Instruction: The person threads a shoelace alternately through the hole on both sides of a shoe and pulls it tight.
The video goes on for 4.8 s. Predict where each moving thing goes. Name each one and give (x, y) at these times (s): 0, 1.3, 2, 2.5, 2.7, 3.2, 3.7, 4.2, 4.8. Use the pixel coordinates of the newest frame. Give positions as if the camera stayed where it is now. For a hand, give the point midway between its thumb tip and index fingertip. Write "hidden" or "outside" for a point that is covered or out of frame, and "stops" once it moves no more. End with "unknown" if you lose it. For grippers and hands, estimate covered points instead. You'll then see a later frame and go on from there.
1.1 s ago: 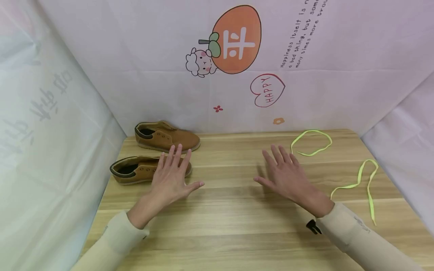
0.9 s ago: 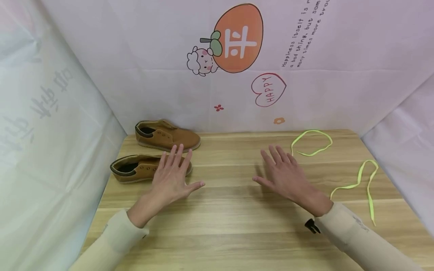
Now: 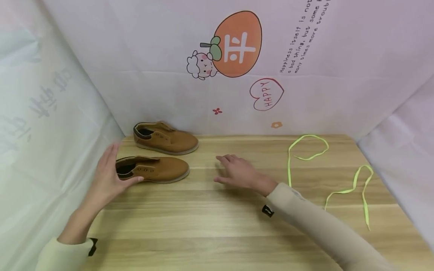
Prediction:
brown leather shoe: (153, 170) (148, 170) (155, 173) (173, 176) (182, 179) (203, 183) (216, 186) stops
left hand: (134, 161) (128, 173) (136, 176) (153, 179) (161, 181) (181, 184) (195, 187) stops
right hand: (220, 168) (180, 168) (187, 170) (206, 174) (214, 177) (234, 182) (248, 185) (248, 188) (250, 188)

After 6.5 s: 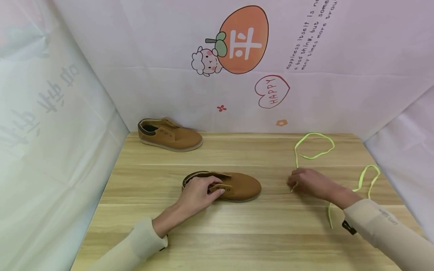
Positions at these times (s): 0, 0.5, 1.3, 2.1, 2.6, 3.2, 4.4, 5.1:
neon yellow shoelace: (311, 134) (311, 135) (299, 157) (281, 175) (276, 180) (275, 182) (277, 186) (277, 186)
right hand: (296, 188) (292, 183) (274, 185) (246, 204) (238, 202) (233, 198) (236, 193) (232, 191)

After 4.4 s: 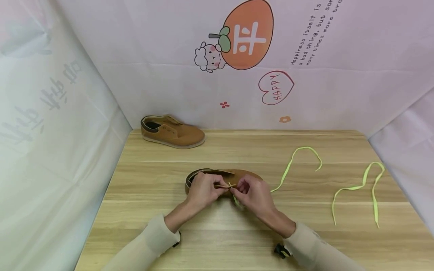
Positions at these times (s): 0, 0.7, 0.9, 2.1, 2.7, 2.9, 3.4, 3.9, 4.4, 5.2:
neon yellow shoelace: (281, 184) (281, 183) (281, 183) (257, 196) (245, 200) (240, 199) (232, 189) stops
left hand: (232, 189) (229, 190) (229, 191) (230, 190) (231, 191) (231, 191) (231, 191) (232, 190) (230, 176) (231, 171)
right hand: (239, 191) (236, 189) (236, 189) (246, 162) (265, 136) (272, 125) (290, 99) (291, 102) (280, 126) (261, 162)

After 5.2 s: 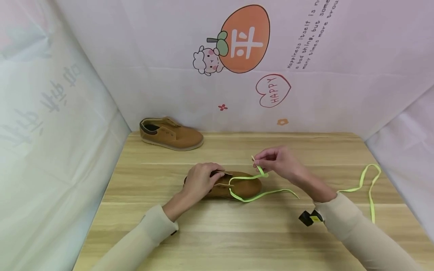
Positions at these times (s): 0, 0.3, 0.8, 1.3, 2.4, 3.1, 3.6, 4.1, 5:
right hand: (259, 164) (251, 168) (242, 175) (238, 176) (233, 175) (233, 172) (232, 173) (232, 173) (240, 157)

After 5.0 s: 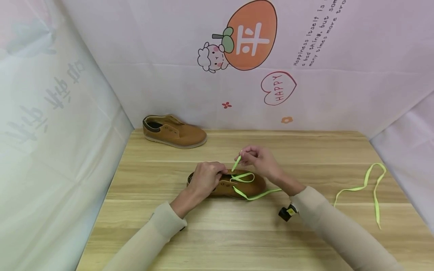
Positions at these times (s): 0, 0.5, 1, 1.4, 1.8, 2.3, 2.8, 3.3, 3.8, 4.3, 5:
neon yellow shoelace: (235, 188) (235, 188) (234, 188) (233, 181) (233, 180) (233, 179) (233, 179) (233, 179) (233, 179) (233, 178) (233, 185)
left hand: (228, 172) (229, 172) (230, 172) (230, 172) (230, 172) (231, 172) (230, 172) (229, 173) (230, 181) stops
right hand: (245, 155) (270, 136) (297, 130) (309, 132) (316, 131) (313, 135) (300, 140) (287, 148) (275, 158) (259, 179) (241, 192)

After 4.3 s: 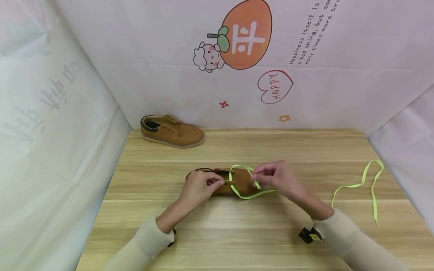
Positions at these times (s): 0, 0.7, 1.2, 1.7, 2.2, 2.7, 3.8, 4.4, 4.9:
right hand: (257, 178) (238, 191) (234, 190) (233, 189) (231, 188) (231, 188) (232, 186) (232, 188) (229, 188)

